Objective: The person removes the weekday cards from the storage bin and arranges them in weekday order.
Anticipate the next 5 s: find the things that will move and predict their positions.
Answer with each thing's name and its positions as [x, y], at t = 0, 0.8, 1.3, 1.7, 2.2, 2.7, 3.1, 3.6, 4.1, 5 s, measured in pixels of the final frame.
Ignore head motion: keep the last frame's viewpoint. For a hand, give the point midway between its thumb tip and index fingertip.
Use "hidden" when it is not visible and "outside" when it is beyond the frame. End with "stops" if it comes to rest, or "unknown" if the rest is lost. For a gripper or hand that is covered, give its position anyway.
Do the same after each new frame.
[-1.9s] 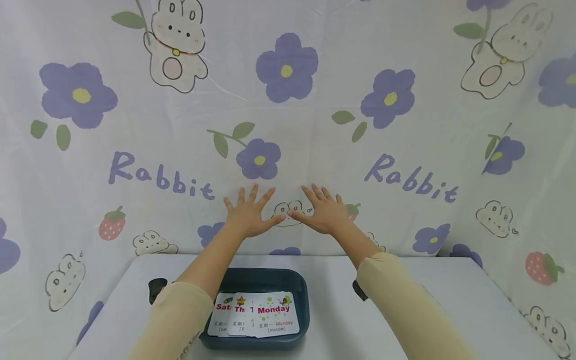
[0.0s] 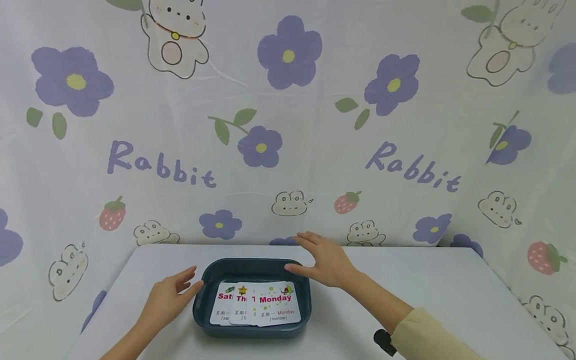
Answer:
white Monday flashcard: [276, 303] [276, 303] [276, 303] [276, 303] [280, 296] [280, 296] [280, 296] [277, 294] [275, 288] [282, 270]
left hand: [213, 266] [212, 285] stops
right hand: [294, 246] [275, 276] [272, 288] [273, 287] [275, 286] [275, 286] [275, 286] [272, 283] [269, 278] [276, 263]

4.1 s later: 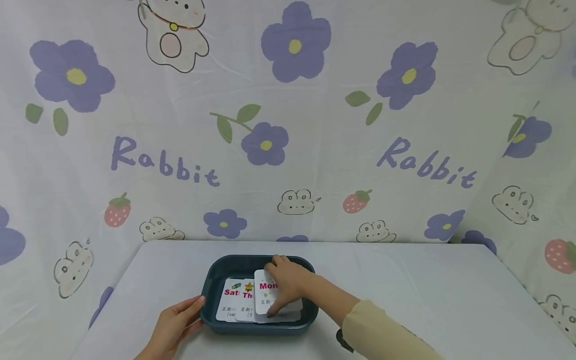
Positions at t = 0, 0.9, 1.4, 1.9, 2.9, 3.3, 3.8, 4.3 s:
white Monday flashcard: [278, 292] [286, 274] [306, 269] [328, 268] [349, 275] [344, 281] [341, 287] [341, 287]
right hand: [273, 281] [279, 266] [300, 262] [319, 261] [337, 267] [333, 273] [329, 278] [330, 279]

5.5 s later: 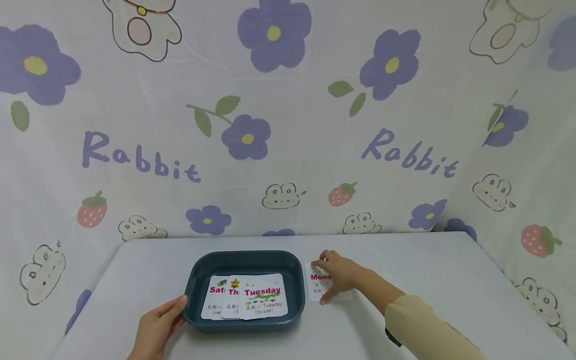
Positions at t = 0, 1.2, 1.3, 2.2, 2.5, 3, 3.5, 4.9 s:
right hand: [318, 274] [284, 253] [278, 256] [264, 276] [263, 278] [262, 282] stops

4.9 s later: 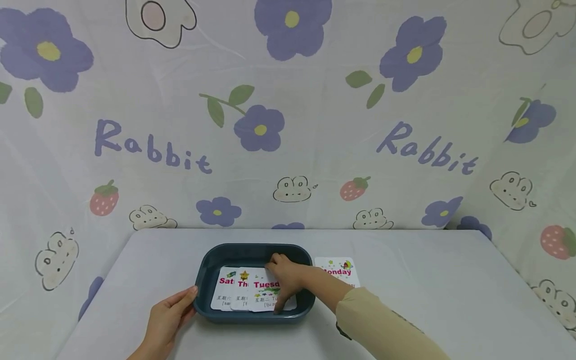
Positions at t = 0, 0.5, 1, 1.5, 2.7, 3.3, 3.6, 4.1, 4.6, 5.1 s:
white Tuesday flashcard: [272, 289] [272, 290] [273, 289] [273, 290] [271, 276] [276, 270] [286, 269] [316, 266] [339, 265] [364, 261]
right hand: [275, 278] [275, 279] [275, 279] [275, 278] [273, 266] [278, 261] [287, 259] [313, 258] [334, 257] [357, 255]

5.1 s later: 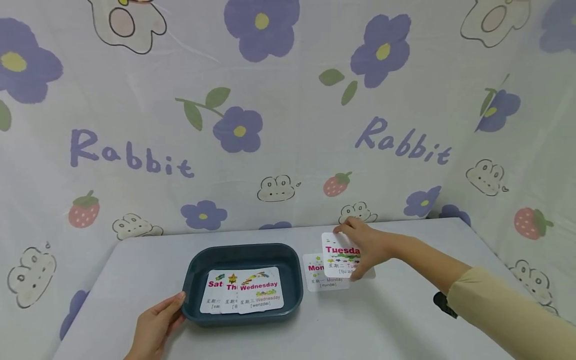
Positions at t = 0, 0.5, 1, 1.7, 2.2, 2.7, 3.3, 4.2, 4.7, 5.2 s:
white Tuesday flashcard: [348, 255] [359, 259] [375, 261] [376, 268] [374, 269] stops
right hand: [341, 249] [351, 253] [364, 254] [365, 260] [363, 262] [361, 262] [361, 264] [343, 237] [328, 236] [289, 240]

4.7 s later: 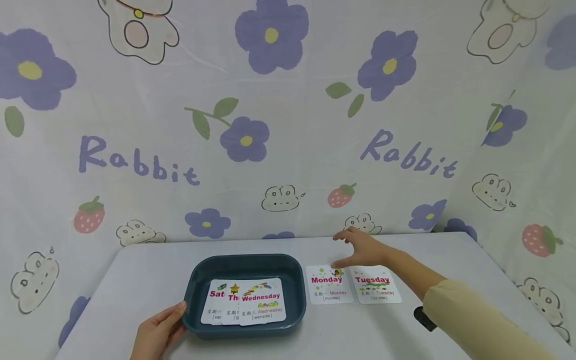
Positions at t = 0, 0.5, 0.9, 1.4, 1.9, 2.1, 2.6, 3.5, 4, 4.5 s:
right hand: [332, 246] [293, 249] [273, 256] [266, 272] [264, 282] [263, 283] [264, 286] stops

